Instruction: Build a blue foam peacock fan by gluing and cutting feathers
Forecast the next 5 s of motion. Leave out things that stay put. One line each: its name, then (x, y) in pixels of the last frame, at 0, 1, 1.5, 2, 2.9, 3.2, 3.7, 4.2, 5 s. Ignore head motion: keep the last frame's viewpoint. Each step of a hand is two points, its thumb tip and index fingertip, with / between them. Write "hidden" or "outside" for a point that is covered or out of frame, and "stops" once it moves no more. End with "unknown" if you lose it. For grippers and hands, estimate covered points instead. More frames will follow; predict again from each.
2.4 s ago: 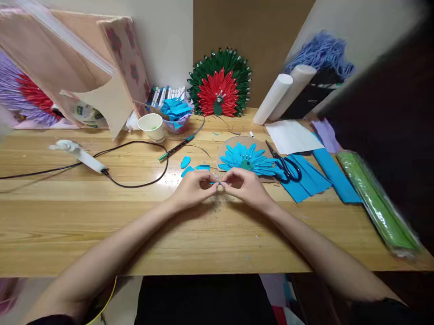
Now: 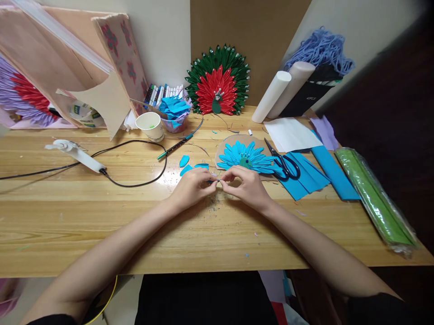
left hand: (218, 183)/(219, 185) (214, 182)/(216, 183) (216, 183)/(217, 185) (217, 181)/(219, 179) (217, 177)/(220, 174) (218, 179)/(219, 177) (219, 177)/(216, 178) (218, 179)/(213, 183) (217, 181)/(212, 186)

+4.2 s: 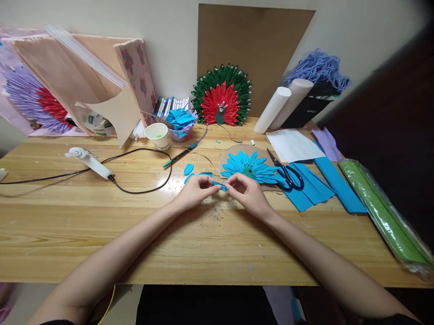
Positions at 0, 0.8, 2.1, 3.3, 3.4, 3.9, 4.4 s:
small blue foam feather: (220, 186) (222, 190) (222, 182) (85, 195) (76, 197) (68, 200) (75, 201)
white hot glue gun: (92, 162) (92, 162) (92, 162) (92, 162) (89, 168) (97, 182) (103, 187)
left hand: (222, 187)/(217, 191) (221, 190)/(216, 195) (220, 179)/(223, 196) (78, 199)/(88, 197) (71, 200)/(79, 199) (61, 206)/(71, 204) (68, 205)/(79, 204)
right hand: (225, 186)/(227, 188) (222, 186)/(226, 191) (230, 187)/(227, 187) (105, 181)/(112, 171) (89, 181)/(99, 174) (97, 193)/(110, 200) (103, 197)/(113, 204)

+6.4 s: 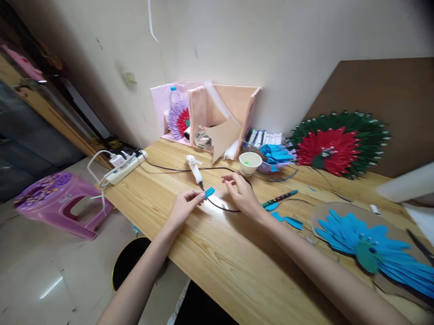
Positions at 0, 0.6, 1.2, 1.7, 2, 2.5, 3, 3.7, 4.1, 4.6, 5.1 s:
small blue foam feather: (210, 192) (294, 223) (292, 229) (292, 231) (294, 231) (294, 232) (295, 233) (294, 233) (293, 232) (293, 231) (292, 229)
left hand: (206, 193)/(206, 195) (292, 223)/(285, 227) (289, 227)/(285, 232) (292, 229)/(288, 234) (295, 230)/(290, 235) (295, 232)/(289, 237) (296, 233)/(291, 238) (294, 232)/(289, 237) (295, 231)/(288, 236) (292, 230)/(286, 234) (292, 227)/(289, 225)
right hand: (226, 182)/(221, 179) (311, 232)/(309, 228) (302, 235)/(299, 231) (303, 234)/(300, 233) (304, 234)/(300, 233) (302, 237)/(298, 232) (302, 237)/(299, 234) (301, 237)/(300, 237) (303, 238)/(300, 237) (303, 236)/(300, 236) (304, 235)/(303, 234)

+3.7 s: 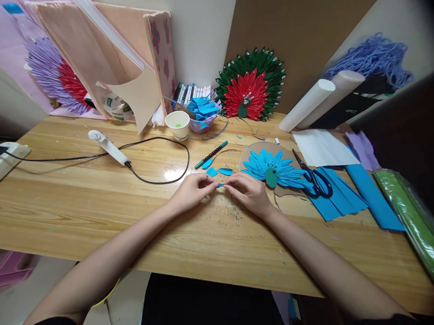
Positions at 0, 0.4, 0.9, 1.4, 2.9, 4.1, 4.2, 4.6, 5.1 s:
left hand: (220, 184)/(218, 190) (220, 184)/(217, 189) (219, 183)/(216, 188) (217, 181)/(217, 179) (217, 183)/(216, 181) (214, 185)/(215, 184) stops

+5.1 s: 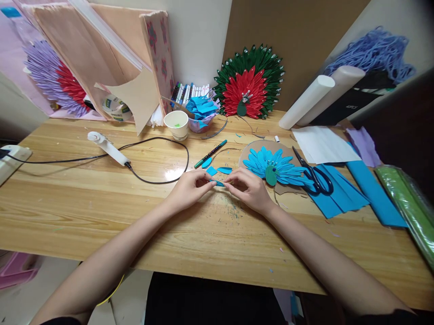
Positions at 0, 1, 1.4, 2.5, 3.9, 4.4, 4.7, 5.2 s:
small blue foam feather: (220, 183) (220, 183) (219, 185) (85, 177) (88, 179) (88, 179) (88, 180) (70, 182)
white hot glue gun: (108, 148) (108, 148) (108, 148) (89, 153) (108, 170) (112, 170) (115, 168) (97, 145)
left hand: (216, 183)/(215, 186) (215, 178)/(213, 187) (219, 180)/(217, 197) (77, 184)/(93, 188) (81, 184)/(98, 186) (81, 184)/(99, 186) (82, 184)/(98, 184) (65, 189)/(81, 192)
right hand: (227, 185)/(226, 185) (228, 183)/(227, 185) (227, 190)/(223, 192) (101, 161)/(107, 163) (121, 180)/(128, 186) (123, 179)/(129, 186) (123, 179)/(128, 185) (100, 155)/(106, 158)

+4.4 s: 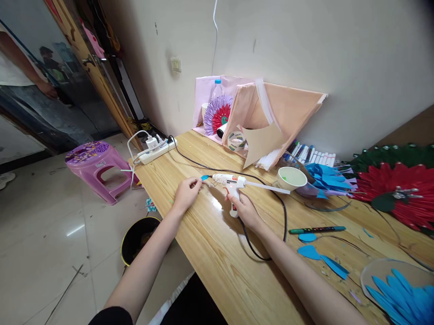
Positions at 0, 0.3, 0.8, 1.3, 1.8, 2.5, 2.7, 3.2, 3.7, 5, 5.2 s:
small blue foam feather: (205, 178) (205, 178) (200, 175) (241, 198) (332, 256) (387, 295) (391, 292) (373, 276) (369, 272) (377, 292) (377, 296)
white hot glue gun: (231, 185) (231, 184) (224, 160) (224, 164) stops
blue peacock fan on cardboard: (401, 296) (401, 296) (401, 296) (401, 296) (401, 296) (401, 296) (401, 296) (432, 316) outside outside outside
left hand: (202, 180)/(205, 185) (202, 180)/(205, 184) (196, 178)/(199, 185) (235, 201)/(235, 208) (327, 256)/(327, 271) (393, 297)/(380, 297) (391, 289)/(373, 286) (372, 272)/(353, 262) (369, 264)/(353, 260) (373, 280)/(366, 284) (370, 282)/(367, 290)
right hand: (229, 194)/(227, 201) (229, 194)/(224, 199) (220, 167)/(219, 170) (263, 209)/(258, 205) (344, 270)/(333, 266) (386, 295)/(380, 294) outside outside outside (400, 311)/(395, 312) (407, 321)/(399, 317)

